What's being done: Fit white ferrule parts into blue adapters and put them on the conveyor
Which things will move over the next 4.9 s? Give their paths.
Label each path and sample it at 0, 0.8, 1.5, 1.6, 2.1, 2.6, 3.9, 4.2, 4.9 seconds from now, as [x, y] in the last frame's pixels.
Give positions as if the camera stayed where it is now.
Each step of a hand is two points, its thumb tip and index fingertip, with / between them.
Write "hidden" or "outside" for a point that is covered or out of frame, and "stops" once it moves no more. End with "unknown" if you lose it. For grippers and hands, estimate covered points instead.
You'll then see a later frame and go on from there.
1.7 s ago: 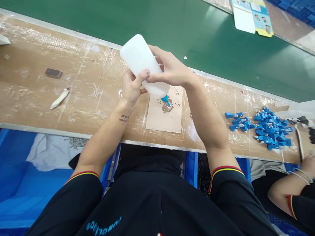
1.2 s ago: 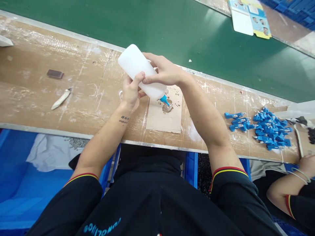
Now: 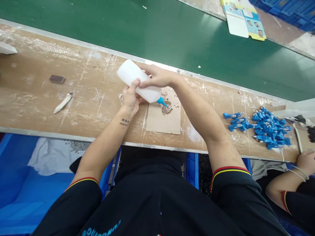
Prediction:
white squeeze bottle with blue nozzle: [139, 81] [136, 81] [108, 74] [95, 57] [73, 48] [56, 41] stops
small white ferrule: hidden hidden hidden hidden hidden hidden hidden [198, 103] [172, 104]
left hand: [139, 77]/[137, 75] [129, 72]/[133, 72] [101, 76]/[118, 82] [94, 77]/[110, 88] [104, 117]/[104, 121] [100, 116]/[101, 119] [140, 83]/[137, 85] [138, 81]/[136, 84] [172, 104]/[171, 111]
right hand: [139, 87]/[127, 75] [128, 73]/[125, 71] [111, 84]/[96, 67] [97, 71]/[89, 54] unknown

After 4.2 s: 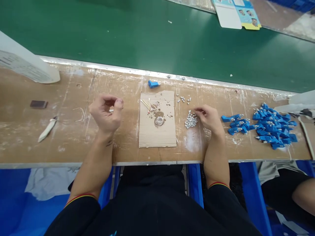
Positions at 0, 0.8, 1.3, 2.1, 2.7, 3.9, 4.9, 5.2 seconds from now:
small white ferrule: [194, 111] [158, 125] [160, 142] [165, 139] [164, 121] stops
left hand: [120, 99]/[118, 101] [158, 127]/[160, 130] [162, 143]/[159, 147] [158, 136]/[156, 141] [107, 91]/[103, 104] [73, 122]/[98, 100] [93, 95]/[102, 101] [94, 94]/[101, 100]
right hand: [195, 111]/[193, 111] [158, 129]/[157, 128] [159, 145]/[158, 145] [163, 138]/[160, 139] [165, 119]/[164, 122] stops

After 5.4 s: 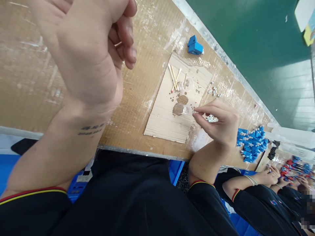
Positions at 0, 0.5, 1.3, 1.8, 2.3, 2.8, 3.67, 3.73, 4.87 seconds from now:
small white ferrule: [192, 113] [189, 111] [235, 119] [233, 125] [233, 118] [231, 122] [247, 126] [245, 126] [256, 130]
left hand: outside/[117, 20] outside/[125, 21] [132, 26]/[128, 26] [163, 42]/[153, 63] [164, 49]/[159, 64] [146, 30]/[143, 54] outside outside unknown
right hand: [193, 111]/[190, 114] [191, 110]/[188, 112] [237, 122]/[226, 117] [230, 120]/[226, 117] [230, 119]/[229, 118] [232, 120]/[225, 118] [251, 130]/[239, 125] [251, 128]/[238, 124] [264, 135]/[243, 128]

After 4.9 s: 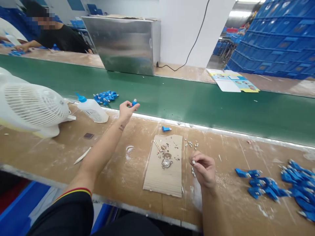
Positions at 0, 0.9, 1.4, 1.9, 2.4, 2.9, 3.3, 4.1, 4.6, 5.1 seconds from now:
small white ferrule: [194, 162] [174, 166] [179, 166] [177, 166] [173, 168] [174, 170] hidden hidden hidden hidden
blue adapter with white tip: [134, 103] [169, 166] [169, 168] [169, 165] [169, 163] [170, 164] [171, 167] [206, 162] hidden hidden
bunch of blue adapters: [106, 98] [106, 98] [106, 98] [106, 98] [106, 98] [106, 98] [106, 98] [106, 98] [139, 102] [136, 108]
left hand: [138, 104]/[132, 106] [169, 161]/[170, 161] [168, 164]/[170, 162] [170, 169]/[168, 164] [171, 172]/[167, 174] [169, 171]/[169, 174] [169, 174]/[171, 177] [165, 152]/[159, 141] [143, 98]/[138, 95] [144, 106]/[145, 107]
right hand: [193, 163]/[191, 163] [172, 167]/[171, 166] [179, 168]/[177, 166] [176, 168]/[176, 166] [171, 169]/[171, 168] [172, 170]/[172, 172] [171, 175]/[172, 174] [205, 164]/[202, 158] [169, 115]/[170, 115] [141, 103]/[141, 105]

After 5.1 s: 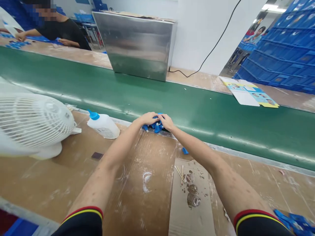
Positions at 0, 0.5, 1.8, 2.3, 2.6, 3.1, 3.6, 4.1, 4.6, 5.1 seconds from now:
bunch of blue adapters: [155, 125] [141, 168] [146, 194] stops
small cluster of blue adapters: [293, 224] [293, 224] [308, 227] outside outside stops
blue adapter with white tip: hidden hidden hidden [173, 185] [178, 195] [182, 208] [187, 215] [188, 220] [188, 221] [177, 195]
small white ferrule: hidden hidden hidden hidden hidden [222, 210] [205, 221] [206, 225] [205, 228] [202, 206]
left hand: [159, 119]/[159, 119] [148, 154]/[151, 151] unknown
right hand: [156, 115]/[155, 117] [143, 142]/[143, 145] [272, 210]/[268, 199] [290, 207]/[288, 196] [232, 189]/[227, 186] [224, 212]/[222, 215] [201, 219]/[205, 222] [203, 225]/[202, 228] [202, 227]/[200, 231] [205, 206]/[204, 209]

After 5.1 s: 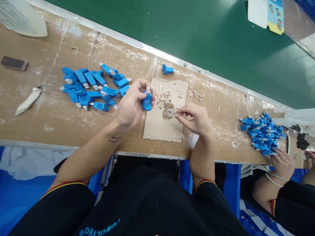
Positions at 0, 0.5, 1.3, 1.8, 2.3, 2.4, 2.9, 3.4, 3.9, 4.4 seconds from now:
blue adapter with white tip: [147, 100] [148, 98] [172, 112] [174, 114] [174, 117] [174, 117] [174, 117] [178, 125] [220, 104] [246, 116]
small white ferrule: [175, 115] [174, 115] [192, 114] [184, 116] [178, 115] [178, 115] [177, 116] hidden hidden hidden
blue adapter with white tip: [125, 90] [125, 90] [125, 90] [125, 90] [125, 90] [125, 90] [125, 90] [125, 90] [128, 89] [132, 84]
left hand: [151, 90]/[146, 90] [156, 89]/[147, 85] [174, 116]/[166, 105] [175, 117]/[172, 107] [176, 118]/[173, 110] [177, 120]/[173, 110] [179, 127]/[172, 115] [177, 128]/[160, 114] [143, 93]/[135, 90] [143, 89]/[135, 83]
right hand: [177, 115]/[176, 117] [175, 114]/[174, 117] [189, 117]/[188, 115] [181, 119]/[183, 115] [176, 117]/[175, 115] [174, 117]/[174, 115] [175, 119]/[176, 121] [176, 132]/[170, 116] [213, 103]/[216, 99] [204, 106]/[201, 104]

